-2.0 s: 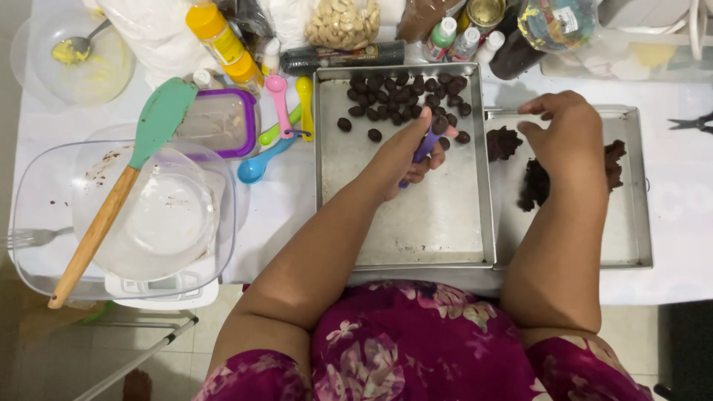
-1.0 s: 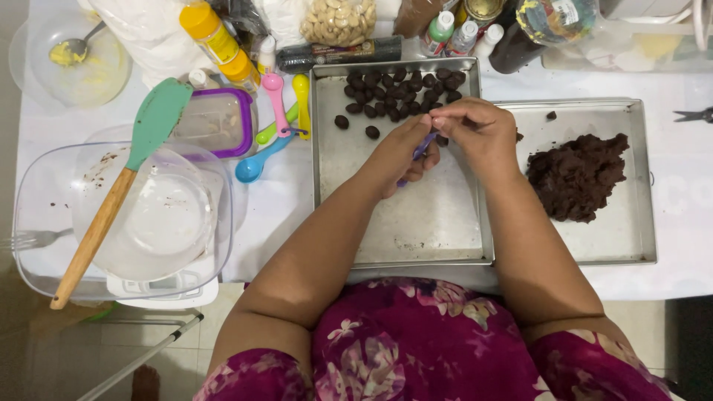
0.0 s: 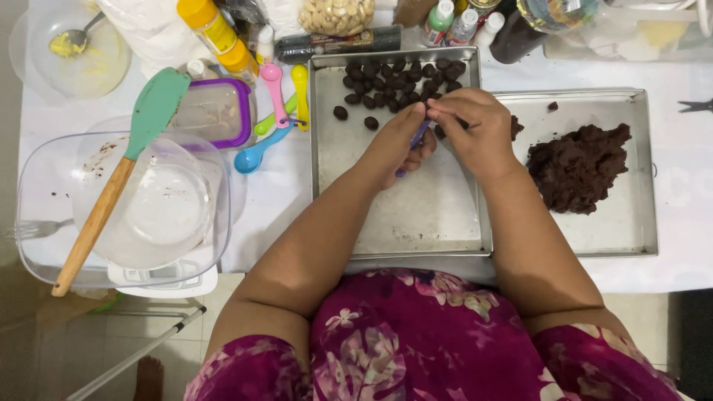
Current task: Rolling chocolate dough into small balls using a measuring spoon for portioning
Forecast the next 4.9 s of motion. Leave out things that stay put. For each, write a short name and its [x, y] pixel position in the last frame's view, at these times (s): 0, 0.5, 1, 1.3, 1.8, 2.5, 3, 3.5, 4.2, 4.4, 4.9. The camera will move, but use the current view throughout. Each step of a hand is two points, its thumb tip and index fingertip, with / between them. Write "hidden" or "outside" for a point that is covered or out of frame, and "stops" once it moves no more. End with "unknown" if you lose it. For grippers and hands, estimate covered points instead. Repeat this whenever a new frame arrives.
small chocolate dough ball: hidden hidden hidden hidden hidden [519, 127] [521, 127] [561, 107] [519, 85] [447, 116] [433, 122]
left hand: [423, 102]/[440, 107] [423, 95]/[451, 122] [419, 94]/[446, 126] [426, 96]/[445, 129] [434, 113]/[448, 146] [427, 103]/[447, 131] [429, 103]/[446, 132] [427, 102]/[447, 131] [424, 103]/[446, 130] [426, 105]/[441, 126] [427, 107]/[441, 117]
right hand: [429, 110]/[429, 104] [424, 121]/[429, 111] [434, 113]/[426, 104] [433, 116]/[425, 103] [479, 83]/[471, 59] [500, 149]/[511, 114] [526, 131]/[517, 120] [574, 103]/[558, 101] [513, 94]/[516, 80] [446, 140]/[443, 111] [436, 118]/[428, 112]

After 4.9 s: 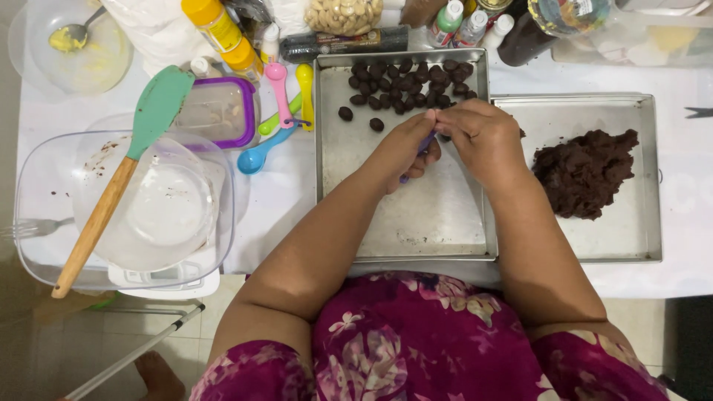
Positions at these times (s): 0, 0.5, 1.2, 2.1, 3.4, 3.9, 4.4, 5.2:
right hand: [442, 121]/[434, 114] [442, 121]/[445, 111] [455, 122]/[456, 97] [442, 112]/[443, 108] [510, 94]/[515, 93] [460, 106]/[459, 105] [444, 114]/[440, 106] [436, 119]/[443, 108]

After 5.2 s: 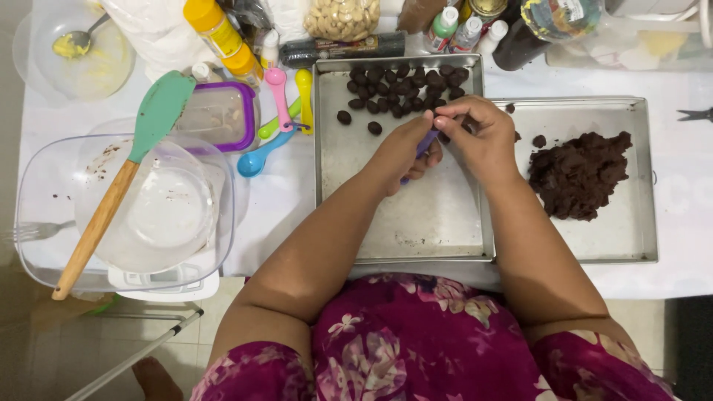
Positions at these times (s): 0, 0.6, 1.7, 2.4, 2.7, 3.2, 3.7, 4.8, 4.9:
purple measuring spoon: [426, 144] [423, 147] [430, 146] [404, 122] stops
small chocolate dough ball: hidden hidden hidden hidden hidden [498, 110] [503, 104] [564, 119] [571, 124]
left hand: [432, 109]/[448, 125] [428, 100]/[453, 132] [436, 107]/[452, 143] [398, 88]/[426, 102] stops
right hand: [434, 120]/[440, 109] [425, 138]/[433, 115] [444, 120]/[434, 107] [566, 97]/[542, 92] [535, 123]/[514, 109] [508, 112]/[497, 103] [511, 107]/[508, 101] [565, 129]/[567, 120] [577, 132]/[578, 129]

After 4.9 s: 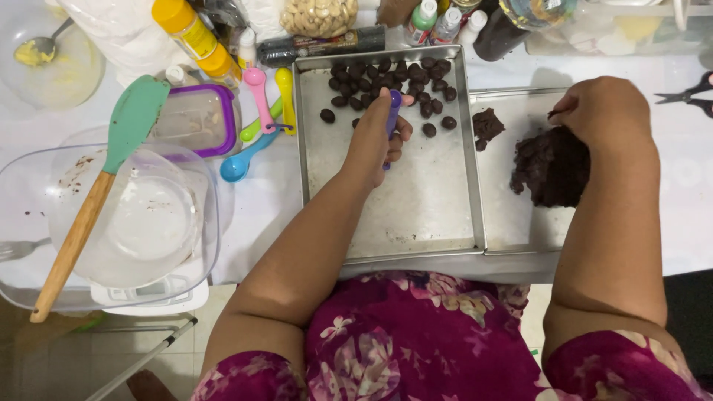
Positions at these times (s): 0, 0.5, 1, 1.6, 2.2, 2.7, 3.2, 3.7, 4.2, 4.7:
purple measuring spoon: [392, 120] [392, 121] [393, 121] [392, 121] [393, 122] [394, 124] [407, 135] stops
small chocolate dough ball: [553, 115] [524, 113] [506, 123] [509, 117] [507, 125] [515, 106] [419, 114] [411, 112] stops
left hand: [384, 89]/[412, 100] [386, 91]/[412, 100] [386, 90]/[413, 101] [387, 89]/[413, 101] [387, 90]/[413, 101] [388, 92]/[416, 107] [408, 107]/[422, 121] [404, 107]/[417, 124] [412, 100]/[424, 120] [406, 97]/[435, 113]
right hand: [559, 122]/[560, 119] [532, 119]/[528, 114] [497, 134]/[503, 116] [519, 117]/[509, 110] [503, 137]/[501, 116] [514, 108]/[514, 100] [424, 124]/[420, 106] [409, 113]/[406, 106] [417, 106]/[416, 102] [503, 102]/[491, 101]

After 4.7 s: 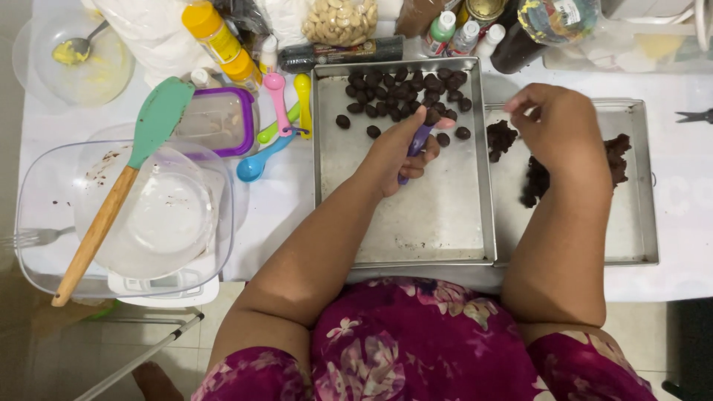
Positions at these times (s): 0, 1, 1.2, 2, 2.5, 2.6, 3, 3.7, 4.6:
left hand: [423, 105]/[452, 122] [430, 107]/[447, 120] [436, 113]/[447, 121] [421, 106]/[449, 127] [418, 104]/[442, 124] [417, 102]/[440, 123] [420, 100]/[441, 126] [427, 109]/[446, 133] [413, 107]/[447, 133]
right hand: [520, 114]/[508, 112] [434, 118]/[438, 105] [434, 123]/[432, 107] [507, 124]/[507, 113] [447, 122]/[437, 106] [438, 128]/[428, 112] [442, 115]/[445, 90] [435, 114]/[437, 111] [446, 110]/[448, 93]

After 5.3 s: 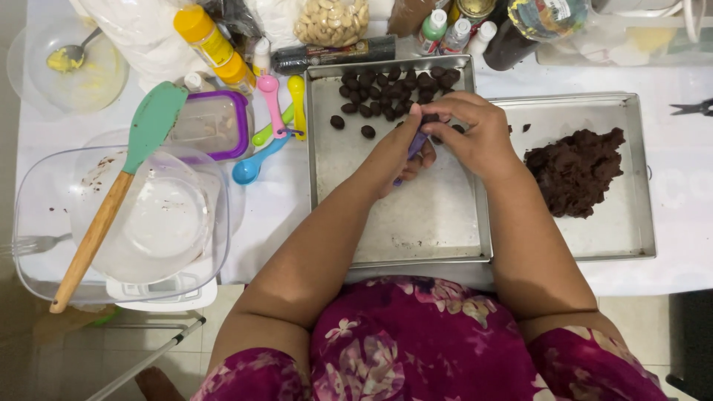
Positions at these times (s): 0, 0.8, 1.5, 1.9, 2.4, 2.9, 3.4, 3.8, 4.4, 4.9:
purple measuring spoon: [417, 144] [404, 128] [406, 129] [406, 131] [406, 131] [405, 131] [408, 137] [409, 140] [411, 144] [412, 136]
small chocolate dough ball: hidden hidden [512, 133] [509, 132] [555, 114] [531, 111] [420, 112] [416, 119] [423, 121] [420, 113]
left hand: [418, 103]/[442, 132] [398, 100]/[423, 113] [405, 99]/[426, 115] [405, 100]/[426, 115] [406, 102]/[427, 115] [403, 101]/[426, 116] [406, 100]/[426, 120] [409, 107]/[425, 121] [419, 107]/[436, 117] [406, 100]/[442, 120]
right hand: [422, 125]/[424, 108] [537, 66]/[532, 67] [511, 137]/[509, 122] [507, 137]/[505, 125] [542, 117]/[544, 109] [525, 114]/[522, 107] [425, 121]/[418, 99] [419, 116]/[412, 114] [428, 117]/[424, 112] [502, 117]/[503, 103]

